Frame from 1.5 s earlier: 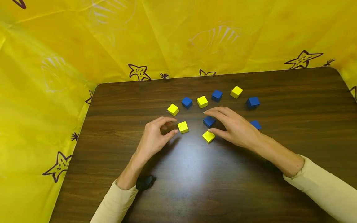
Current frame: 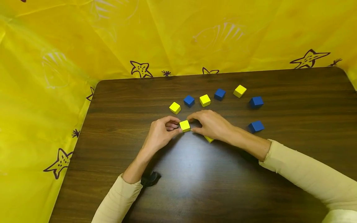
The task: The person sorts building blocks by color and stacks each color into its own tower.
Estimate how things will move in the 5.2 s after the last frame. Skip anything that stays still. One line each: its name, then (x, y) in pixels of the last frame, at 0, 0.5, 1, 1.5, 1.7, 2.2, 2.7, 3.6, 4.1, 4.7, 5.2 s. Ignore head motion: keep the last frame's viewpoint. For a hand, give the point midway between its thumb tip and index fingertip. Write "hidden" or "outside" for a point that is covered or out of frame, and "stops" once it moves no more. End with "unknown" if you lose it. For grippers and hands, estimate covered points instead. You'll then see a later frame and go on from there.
yellow cube block: (185, 126) (185, 126) (183, 127) (180, 130) (177, 133) (176, 136) stops
left hand: (179, 127) (180, 127) (180, 128) (175, 132) (173, 134) (171, 137) stops
right hand: (188, 126) (186, 127) (184, 128) (181, 132) (179, 135) (177, 138) (177, 139) (182, 135) (189, 132) (201, 133) (208, 135)

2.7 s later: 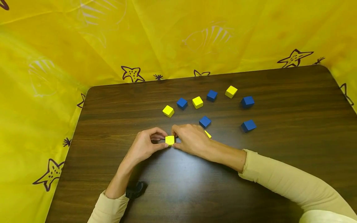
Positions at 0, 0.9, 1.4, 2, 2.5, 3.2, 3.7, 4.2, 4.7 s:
right hand: (171, 142) (176, 138) (183, 135) (195, 134) (202, 136) stops

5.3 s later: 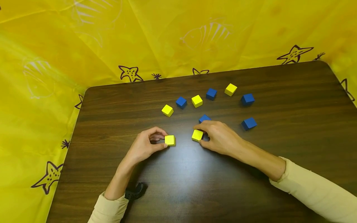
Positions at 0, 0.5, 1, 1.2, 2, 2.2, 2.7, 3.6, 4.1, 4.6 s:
yellow cube block: (197, 135) (193, 136) (189, 138) (188, 138) (183, 139) (183, 139) (180, 139) stops
right hand: (195, 136) (190, 135) (187, 137) (185, 138) (180, 139) (179, 139) (178, 140) (176, 140) (176, 141) (176, 137)

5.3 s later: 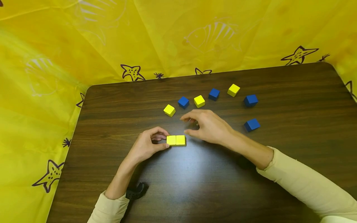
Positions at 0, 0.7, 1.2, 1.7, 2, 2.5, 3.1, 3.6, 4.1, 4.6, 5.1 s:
right hand: (181, 127) (198, 115) (212, 106) (223, 97) (225, 93) (231, 89) (235, 86) stops

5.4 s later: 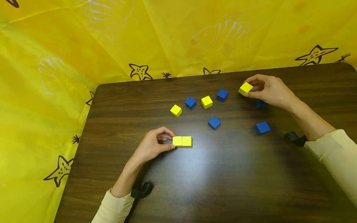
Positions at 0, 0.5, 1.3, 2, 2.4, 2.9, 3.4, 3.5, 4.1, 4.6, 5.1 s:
yellow cube block: (245, 89) (246, 88) (239, 96) (228, 107) (222, 112) (212, 118) (202, 124) (201, 124) (192, 132) (186, 134) (183, 134)
right hand: (245, 88) (245, 88) (238, 97) (228, 108) (221, 112) (211, 119) (200, 125) (199, 126) (190, 135) (185, 137) (181, 138)

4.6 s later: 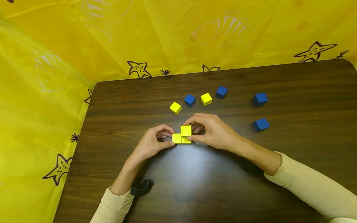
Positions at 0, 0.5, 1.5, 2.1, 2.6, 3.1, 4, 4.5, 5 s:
yellow cube block: (186, 131) (183, 132) (175, 137) stops
right hand: (185, 134) (181, 135) (173, 139) (173, 140) (174, 140) (180, 136) (193, 123) (201, 114) (207, 103)

